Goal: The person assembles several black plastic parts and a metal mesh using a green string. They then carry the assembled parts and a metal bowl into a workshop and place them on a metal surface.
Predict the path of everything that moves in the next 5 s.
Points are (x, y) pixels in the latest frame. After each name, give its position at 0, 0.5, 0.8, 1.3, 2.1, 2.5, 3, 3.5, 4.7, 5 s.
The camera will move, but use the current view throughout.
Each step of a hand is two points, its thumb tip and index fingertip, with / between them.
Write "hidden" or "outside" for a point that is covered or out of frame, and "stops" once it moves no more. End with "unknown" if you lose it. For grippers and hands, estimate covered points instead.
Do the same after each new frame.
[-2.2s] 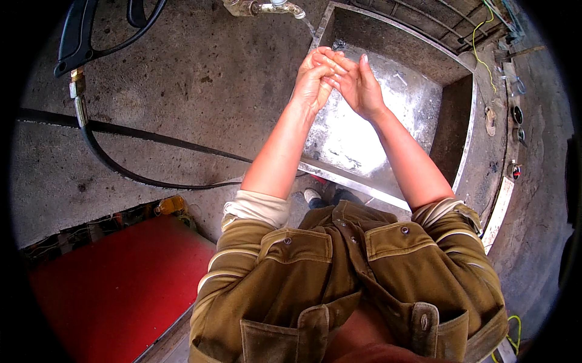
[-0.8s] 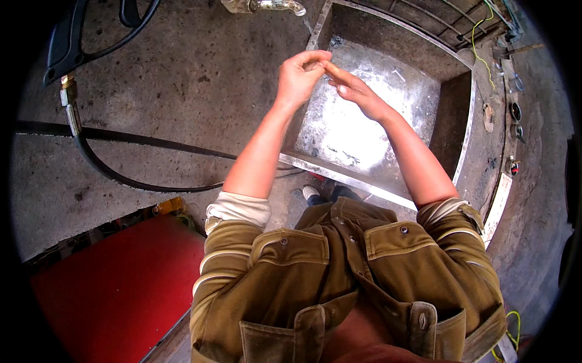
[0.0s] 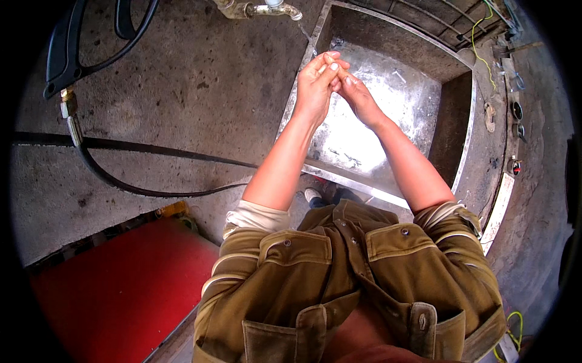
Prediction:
left hand: (331, 61)/(340, 58) (329, 68)/(335, 57) (327, 66)/(333, 53) (309, 32)/(317, 37) (303, 28)/(312, 29) (258, 8)/(261, 13) outside (320, 50)/(325, 50) (319, 55)/(322, 47) (325, 48)/(321, 43)
right hand: (345, 78)/(327, 62) (345, 75)/(324, 63) (346, 71)/(330, 55) (320, 46)/(313, 40) (320, 24)/(295, 28) (332, 25)/(295, 28) (330, 28)/(296, 30) (337, 25)/(303, 22) (336, 15)/(298, 20) (344, 26)/(307, 24)

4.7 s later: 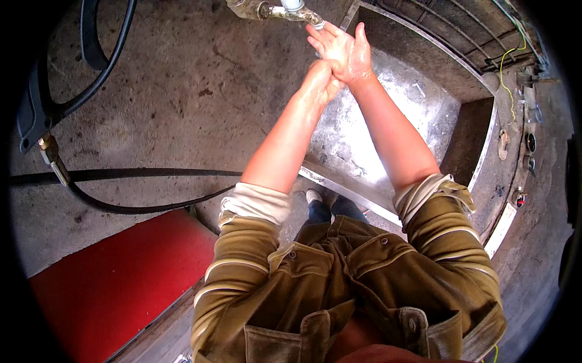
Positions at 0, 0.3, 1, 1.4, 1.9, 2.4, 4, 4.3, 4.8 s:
left hand: (339, 66)/(344, 57) (347, 58)/(343, 52) (333, 45)/(329, 46) (305, 32)/(330, 23) (304, 31)/(331, 19) (303, 33)/(344, 23) (302, 303)/(304, 300) (300, 294)/(303, 292) (300, 294)/(301, 292)
right hand: (365, 25)/(321, 23) (372, 37)/(330, 29) (365, 49)/(327, 46) (355, 44)/(331, 41) (329, 45)/(323, 37) (336, 38)/(335, 39) (287, 248)/(288, 233) (299, 249)/(301, 234) (305, 247)/(308, 232)

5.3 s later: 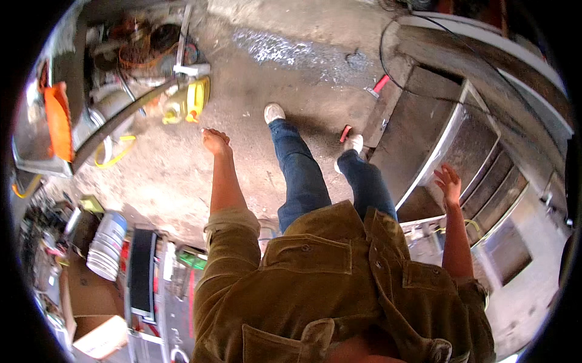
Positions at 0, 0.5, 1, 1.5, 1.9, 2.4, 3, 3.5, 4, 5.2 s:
left hand: (205, 129)/(214, 131) (404, 40)/(400, 48) (527, 196)/(535, 184) (526, 202)/(526, 199) (524, 204)/(527, 205) (531, 202)/(531, 203) (536, 201)/(532, 207) (532, 169)/(529, 176) (546, 199)/(547, 194) (536, 176)/(529, 180)
right hand: (446, 169)/(443, 164) (464, 160)/(457, 151) (531, 198)/(535, 178) (527, 205)/(527, 191) (532, 200)/(532, 198) (529, 197)/(532, 191) (538, 210)/(546, 203) (532, 182)/(535, 179) (527, 179)/(532, 167) (526, 174)/(533, 170)

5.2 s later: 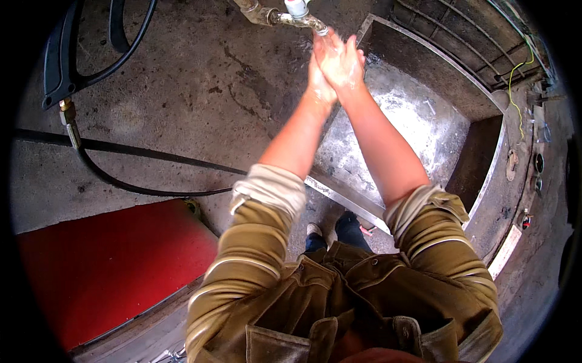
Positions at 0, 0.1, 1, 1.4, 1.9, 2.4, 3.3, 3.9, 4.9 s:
left hand: (325, 38)/(349, 46) (322, 52)/(355, 57) (346, 17)/(362, 21) (367, 51)/(368, 48) (342, 64)/(342, 54) (354, 56)/(353, 52) (340, 44)/(347, 39) (344, 37)/(336, 32) (351, 53)/(350, 45)
right hand: (357, 37)/(330, 33) (353, 28)/(330, 22) (368, 45)/(348, 41) (316, 79)/(316, 80) (322, 74)/(324, 79) (325, 88)/(325, 83) (336, 43)/(322, 44) (352, 47)/(330, 43) (344, 52)/(331, 56)

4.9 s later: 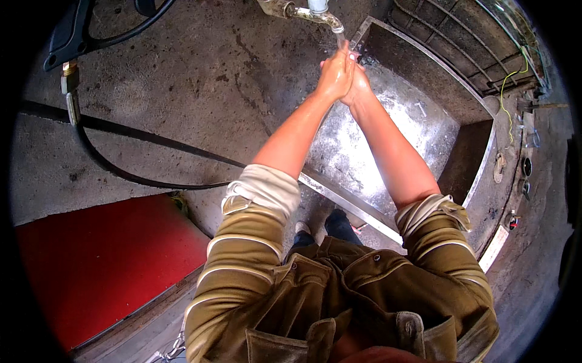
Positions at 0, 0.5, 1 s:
left hand: (354, 55)/(352, 47) (310, 38)/(336, 32) (345, 52)/(343, 58)
right hand: (345, 53)/(333, 56) (347, 29)/(325, 32) (327, 48)/(331, 48)

